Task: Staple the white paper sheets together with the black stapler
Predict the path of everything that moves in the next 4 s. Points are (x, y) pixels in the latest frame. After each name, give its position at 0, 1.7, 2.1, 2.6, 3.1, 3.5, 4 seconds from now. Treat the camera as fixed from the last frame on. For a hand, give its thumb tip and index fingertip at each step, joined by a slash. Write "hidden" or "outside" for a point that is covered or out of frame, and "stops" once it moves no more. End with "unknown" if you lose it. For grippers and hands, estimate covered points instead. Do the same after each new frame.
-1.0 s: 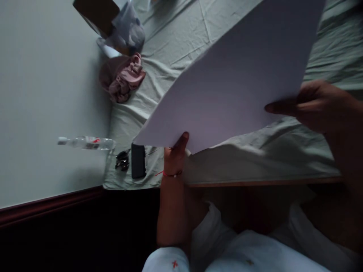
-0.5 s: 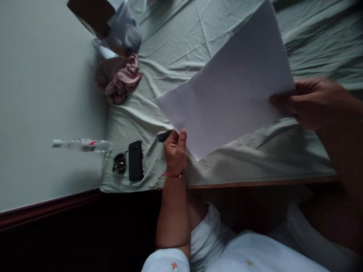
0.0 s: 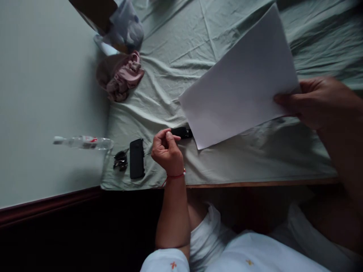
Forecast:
stack of white paper sheets: (241, 89) (238, 88) (238, 89) (239, 85) (247, 77) (228, 67) (228, 95)
black stapler: (179, 134) (179, 135) (179, 137) (179, 135) (174, 137) (173, 137) (170, 137)
left hand: (167, 133)/(169, 130) (181, 125)/(185, 121) (183, 127)/(187, 121) (182, 125)/(185, 123) (176, 128)/(177, 128) (152, 130)/(164, 122) (175, 126)/(179, 126)
right hand: (279, 98)/(275, 96) (267, 100)/(265, 100) (267, 100)/(263, 99) (266, 98)/(265, 101) (279, 91)/(277, 92) (278, 89)/(279, 81) (276, 93)/(271, 81)

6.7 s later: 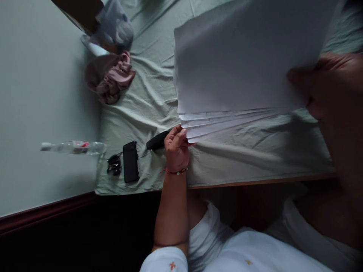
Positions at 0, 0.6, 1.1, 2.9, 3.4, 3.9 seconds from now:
stack of white paper sheets: (247, 64) (245, 67) (244, 64) (244, 105) (241, 104) (214, 90)
left hand: (188, 128)/(186, 131) (190, 127)/(186, 133) (190, 128)/(188, 129) (186, 147)/(176, 141) (187, 143)/(178, 138) (179, 132)/(176, 124)
right hand: (293, 73)/(292, 70) (292, 75)/(290, 70) (293, 74)/(290, 72) (263, 119)/(260, 102) (265, 117)/(260, 96) (262, 106)/(256, 100)

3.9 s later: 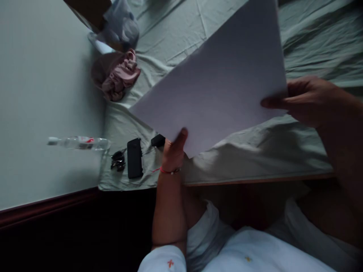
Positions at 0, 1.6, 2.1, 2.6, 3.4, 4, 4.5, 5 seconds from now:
stack of white paper sheets: (221, 89) (225, 81) (224, 93) (222, 97) (223, 90) (223, 89) (225, 85) (225, 60)
black stapler: (160, 141) (160, 141) (160, 141) (160, 141) (170, 137) (173, 137) (173, 135) (166, 135)
left hand: (185, 129)/(181, 122) (186, 131)/(181, 125) (187, 131)/(185, 132) (155, 132)/(157, 128) (169, 130)/(173, 130) (176, 130)/(179, 130) (172, 128)/(176, 128) (159, 128)/(165, 123)
right hand: (268, 105)/(262, 100) (263, 108)/(263, 104) (264, 101)/(263, 97) (252, 104)/(249, 100) (251, 102)/(248, 98) (252, 101)/(250, 98) (257, 100)/(253, 99) (277, 82)/(278, 74)

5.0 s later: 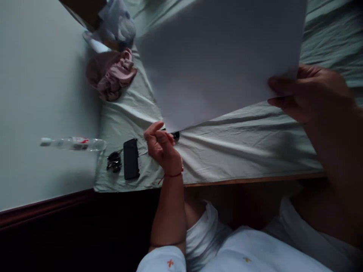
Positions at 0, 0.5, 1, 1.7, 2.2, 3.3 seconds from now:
stack of white paper sheets: (221, 60) (215, 97) (235, 77) (244, 68) (236, 69) (237, 69)
left hand: (155, 129)/(161, 123) (183, 127)/(179, 127) (187, 123)/(190, 127) (189, 122)/(189, 132) (185, 121)/(186, 136) (189, 123)/(187, 134)
right hand: (272, 82)/(273, 74) (265, 96)/(258, 89) (278, 79)/(277, 79) (287, 77)/(286, 77) (279, 77)/(279, 77) (280, 78)/(280, 78)

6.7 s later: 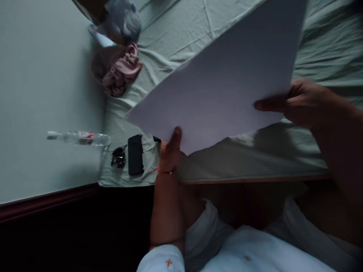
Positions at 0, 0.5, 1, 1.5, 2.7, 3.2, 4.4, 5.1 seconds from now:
stack of white paper sheets: (224, 85) (218, 89) (228, 97) (234, 89) (226, 86) (233, 81) (237, 60) (235, 73)
black stapler: (158, 139) (158, 139) (158, 139) (158, 139) (174, 132) (176, 132) (165, 131) (165, 131)
left hand: (180, 130)/(176, 124) (183, 124)/(181, 121) (197, 134)/(195, 135) unknown
right hand: (262, 107)/(258, 100) (261, 106)/(258, 103) (269, 101)/(267, 100) (266, 97)/(264, 95) (254, 100)/(253, 99) (258, 96)/(256, 94) (276, 80)/(279, 78) (275, 81)/(275, 84)

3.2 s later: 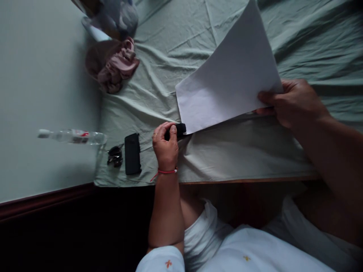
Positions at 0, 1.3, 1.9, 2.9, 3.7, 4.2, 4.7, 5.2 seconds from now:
stack of white paper sheets: (233, 79) (238, 57) (236, 71) (240, 58) (239, 60) (237, 60) stops
black stapler: (174, 131) (163, 130) stops
left hand: (173, 126)/(176, 124) (154, 123)/(162, 120) unknown
right hand: (258, 95)/(256, 93) (277, 78)/(279, 76) (276, 80)/(276, 83) (284, 73)/(284, 78) (280, 75)/(281, 78) (279, 76)/(280, 78) (278, 77)/(279, 81) (277, 78)/(280, 82)

